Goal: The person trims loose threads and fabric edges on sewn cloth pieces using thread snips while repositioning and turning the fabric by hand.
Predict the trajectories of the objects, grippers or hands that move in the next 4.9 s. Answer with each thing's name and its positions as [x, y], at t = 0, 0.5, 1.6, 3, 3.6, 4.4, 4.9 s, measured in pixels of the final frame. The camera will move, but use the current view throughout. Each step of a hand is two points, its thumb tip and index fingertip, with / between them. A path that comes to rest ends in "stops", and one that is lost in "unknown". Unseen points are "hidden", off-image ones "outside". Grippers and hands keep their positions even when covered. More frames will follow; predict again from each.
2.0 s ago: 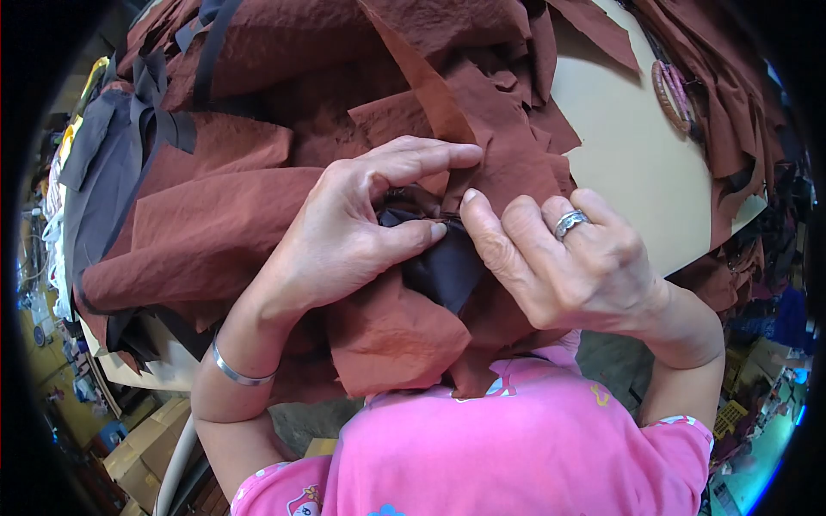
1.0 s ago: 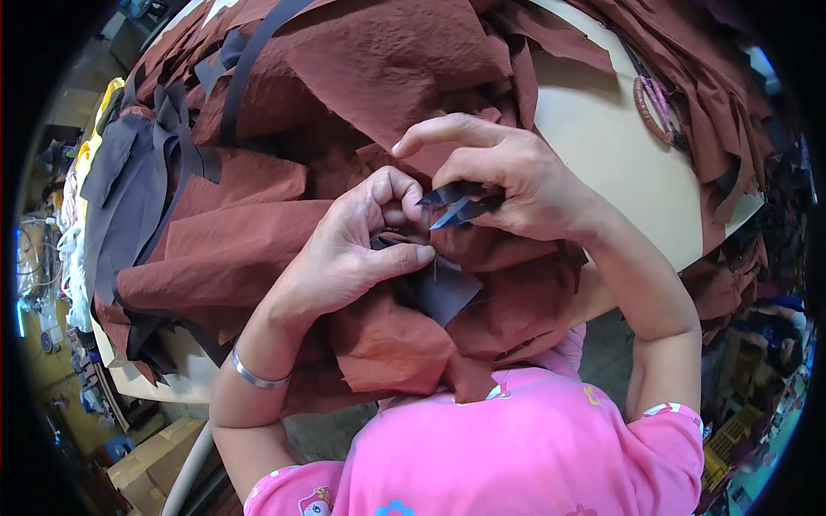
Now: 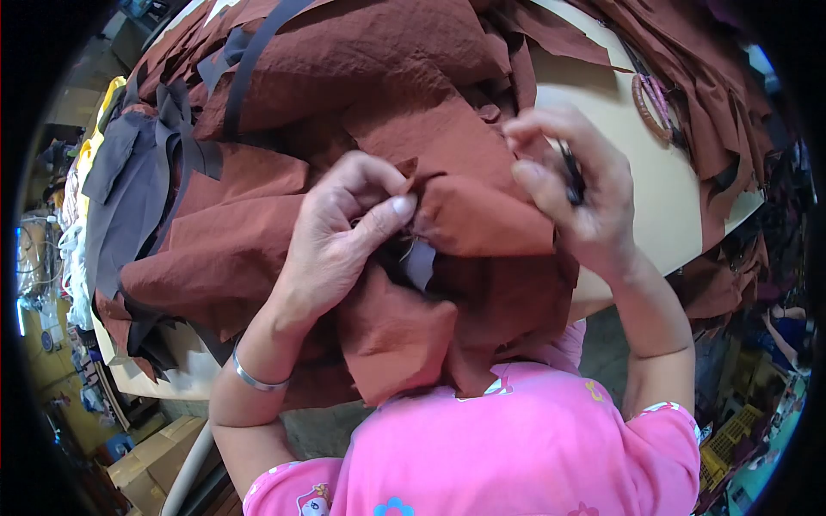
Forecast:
rust-brown sewn cloth piece with zipper and dark lining: [426, 245] [414, 246] [406, 226] [370, 212] [369, 232] [349, 195] [360, 201]
black thread snips: [570, 174] [567, 230] [487, 162] [478, 146] [423, 324] [441, 126] [406, 202]
left hand: [404, 194]/[406, 212] [334, 233]/[345, 216] [352, 182]/[377, 127] [313, 135]/[356, 114] [372, 198]/[387, 141] [373, 226]/[375, 150] [386, 231]/[384, 153]
right hand: [521, 163]/[510, 130] [525, 227]/[517, 211] [429, 160]/[454, 90] [427, 150]/[449, 123] [401, 304]/[385, 278] [438, 174]/[428, 90] [455, 215]/[417, 163]

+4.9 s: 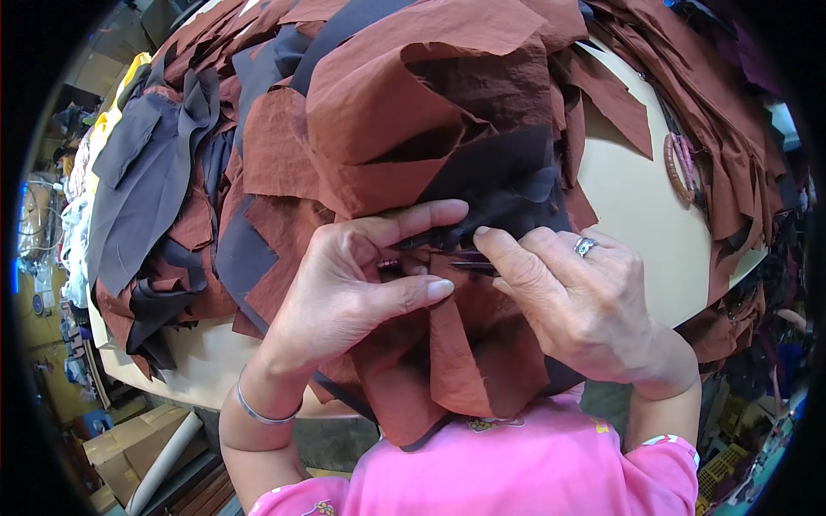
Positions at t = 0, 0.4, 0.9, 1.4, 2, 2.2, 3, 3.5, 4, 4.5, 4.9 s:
rust-brown sewn cloth piece with zipper and dark lining: [426, 255] [426, 254] [427, 261] [432, 263] [432, 242] [423, 243] [497, 252] [556, 273] [518, 289] [521, 245] [490, 235]
black thread snips: [472, 263] [467, 261] [460, 264] [465, 266] [548, 207] [589, 212] hidden hidden hidden hidden outside
left hand: [455, 294]/[453, 206] [455, 295]/[459, 205] [459, 296]/[465, 218] [464, 303]/[470, 220] [381, 228]/[384, 207] [334, 216]/[328, 149] unknown
right hand: [515, 279]/[494, 229] [512, 277]/[486, 225] [518, 289]/[489, 235] [516, 293]/[495, 238] [539, 226]/[545, 173] [570, 238]/[576, 170] [667, 177]/[665, 148] [711, 243]/[719, 235] [713, 176]/[712, 151] unknown

